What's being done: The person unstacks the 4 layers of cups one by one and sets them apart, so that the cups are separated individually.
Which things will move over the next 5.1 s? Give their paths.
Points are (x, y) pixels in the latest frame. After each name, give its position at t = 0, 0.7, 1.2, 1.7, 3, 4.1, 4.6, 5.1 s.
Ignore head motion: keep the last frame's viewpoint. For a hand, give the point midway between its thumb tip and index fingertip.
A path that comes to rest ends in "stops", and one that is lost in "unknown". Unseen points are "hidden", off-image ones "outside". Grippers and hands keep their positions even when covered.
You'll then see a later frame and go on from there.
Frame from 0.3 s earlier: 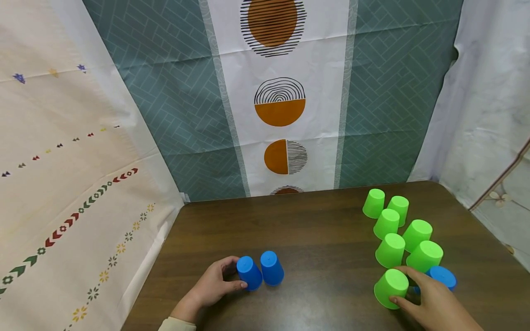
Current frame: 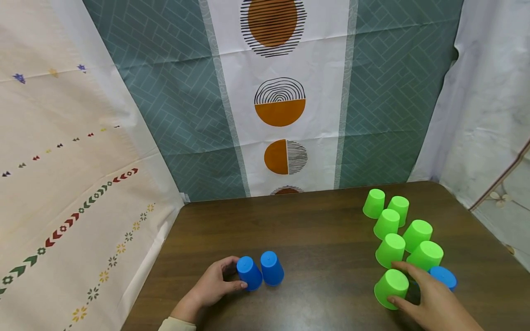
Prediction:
blue plastic cup: (272, 268) (272, 268) (272, 268) (271, 266) (342, 272) stops
blue plastic cup: (249, 273) (249, 273) (249, 273) (249, 273) (249, 273) (249, 272) (268, 276) (305, 275)
left hand: (243, 273) (243, 274) (243, 274) (243, 273) (243, 274) (244, 272) (263, 276) (302, 276)
right hand: (386, 282) (317, 266) (274, 262) (262, 263) (336, 272) stops

